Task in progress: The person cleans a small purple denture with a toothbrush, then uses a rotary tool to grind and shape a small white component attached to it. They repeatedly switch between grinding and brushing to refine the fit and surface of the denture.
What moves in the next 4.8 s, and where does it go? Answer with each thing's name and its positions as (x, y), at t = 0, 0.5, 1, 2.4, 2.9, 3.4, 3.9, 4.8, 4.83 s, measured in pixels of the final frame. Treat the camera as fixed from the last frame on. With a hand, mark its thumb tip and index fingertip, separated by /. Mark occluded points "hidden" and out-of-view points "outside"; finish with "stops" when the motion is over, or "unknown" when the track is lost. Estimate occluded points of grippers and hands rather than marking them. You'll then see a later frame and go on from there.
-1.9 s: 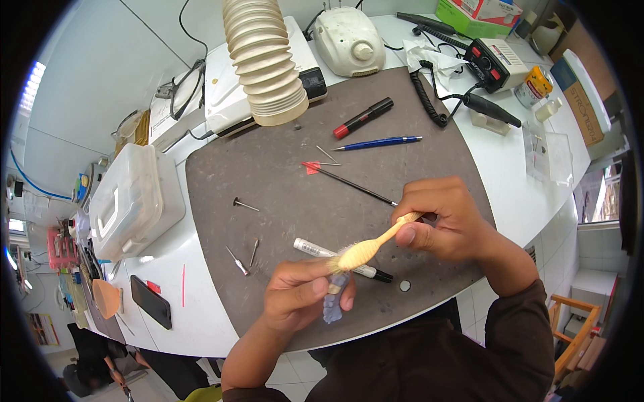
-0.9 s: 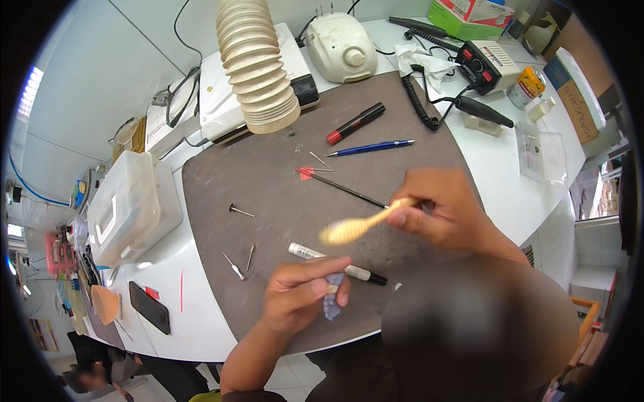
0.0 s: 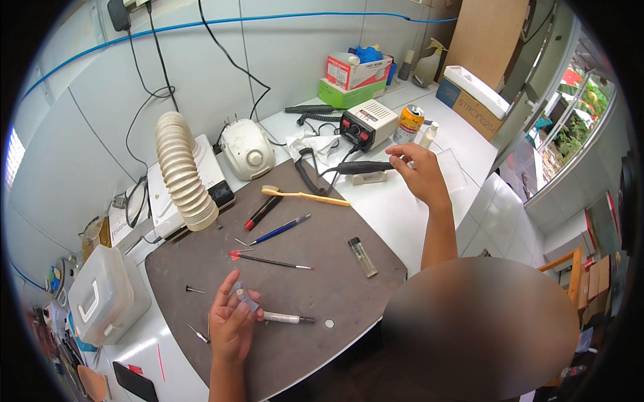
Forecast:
purple denture model with white tooth: (245, 297) (234, 290) (172, 278) (159, 282) (197, 307) (209, 344) (237, 361) (215, 372) (213, 370)
plain purple denture model: hidden hidden hidden (428, 120) (428, 129) (407, 116) (225, 331) (230, 339) (230, 338)
white marker with black cap: (288, 319) (288, 319) (261, 310) (281, 268) stops
left hand: (246, 305)/(236, 273) (234, 300)/(223, 272) (174, 288)/(164, 263) (160, 290)/(149, 271) (206, 319)/(186, 296) (225, 351)/(205, 329) (247, 368)/(227, 346) (223, 377)/(209, 365) (221, 378)/(207, 367)
right hand: (394, 158)/(391, 151) (379, 230)/(376, 220) (279, 326)/(270, 316) (447, 137)/(444, 130) (427, 136)/(423, 128) (411, 127)/(403, 113) (237, 323)/(227, 324) (245, 337)/(227, 336) (244, 336)/(226, 336)

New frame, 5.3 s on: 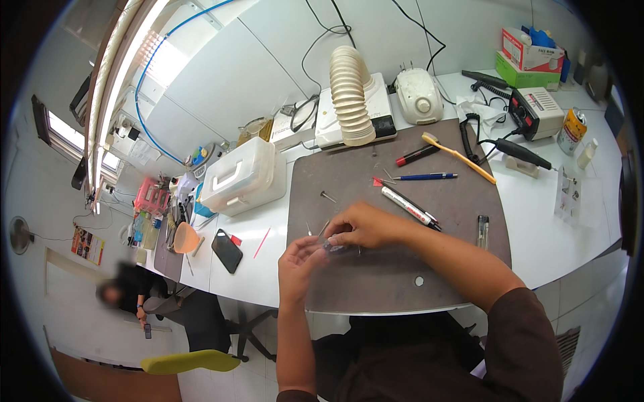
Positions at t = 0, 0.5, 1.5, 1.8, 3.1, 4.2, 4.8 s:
purple denture model with white tooth: (320, 247) (317, 252) (337, 170) (358, 143) (350, 181) (337, 195) (342, 186)
plain purple denture model: (333, 242) (340, 236) (364, 150) (376, 137) (345, 187) (338, 204) (348, 201)
left hand: (321, 251)/(315, 238) (327, 252)/(320, 246) (338, 177)/(335, 173) (350, 150)/(349, 132) (354, 201)/(340, 176) (340, 218)/(328, 187) (352, 202)/(326, 178)
right hand: (333, 243)/(327, 236) (341, 227)/(340, 219) (373, 157)/(367, 141) (382, 146)/(376, 126) (362, 195)/(361, 177) (345, 222)/(343, 190) (356, 209)/(355, 182)

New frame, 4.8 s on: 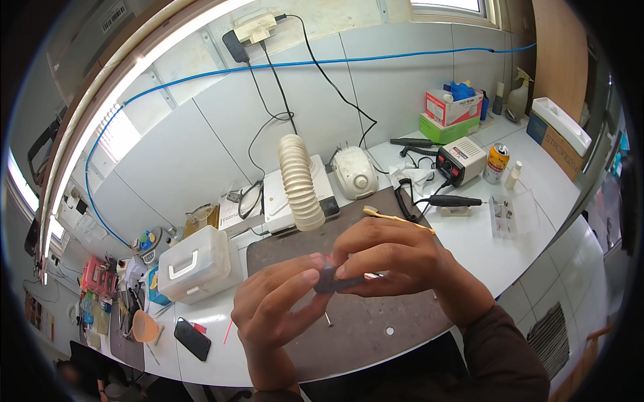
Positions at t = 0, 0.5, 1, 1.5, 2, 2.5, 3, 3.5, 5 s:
purple denture model with white tooth: (328, 273) (330, 264) (331, 258) (334, 262) (339, 276) (334, 273) (329, 271) (324, 268) (323, 235)
plain purple denture model: (338, 284) (339, 271) (336, 270) (345, 270) (343, 290) (327, 301) (327, 297) (327, 279) (334, 239)
left hand: (332, 283)/(319, 271) (328, 275)/(322, 258) (329, 278)/(324, 266) (328, 271)/(324, 255) (346, 285)/(321, 253) (331, 289)/(308, 262) (337, 289)/(307, 257) (328, 295)/(298, 240) (326, 256)/(319, 224)
right hand: (340, 288)/(343, 270) (340, 279)/(343, 259) (341, 280)/(346, 258) (344, 278)/(342, 258) (336, 291)/(330, 261) (328, 308)/(323, 285) (327, 309)/(324, 280) (337, 305)/(325, 257) (340, 247)/(338, 223)

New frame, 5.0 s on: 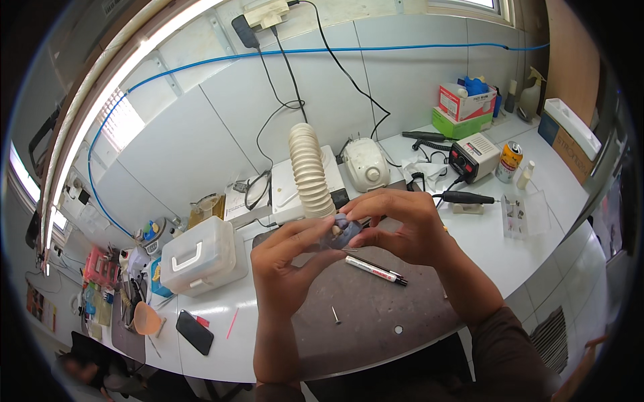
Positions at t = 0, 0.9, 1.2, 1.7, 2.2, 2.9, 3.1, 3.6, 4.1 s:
purple denture model with white tooth: (336, 230) (342, 215) (339, 219) (328, 277) (347, 289) stops
plain purple denture model: (347, 235) (351, 217) (348, 222) (331, 283) (350, 295) stops
left hand: (338, 252)/(332, 219) (351, 241)/(340, 209) (340, 244)/(337, 216) (321, 292)/(322, 275) (337, 304)/(338, 287) (339, 309)/(341, 292) (340, 309)/(339, 293) (341, 308)/(342, 291) (344, 305)/(343, 286)
right hand: (353, 244)/(352, 218) (357, 206)/(353, 198) (350, 221)/(336, 198) (339, 285)/(329, 269) (364, 297)/(352, 279) stops

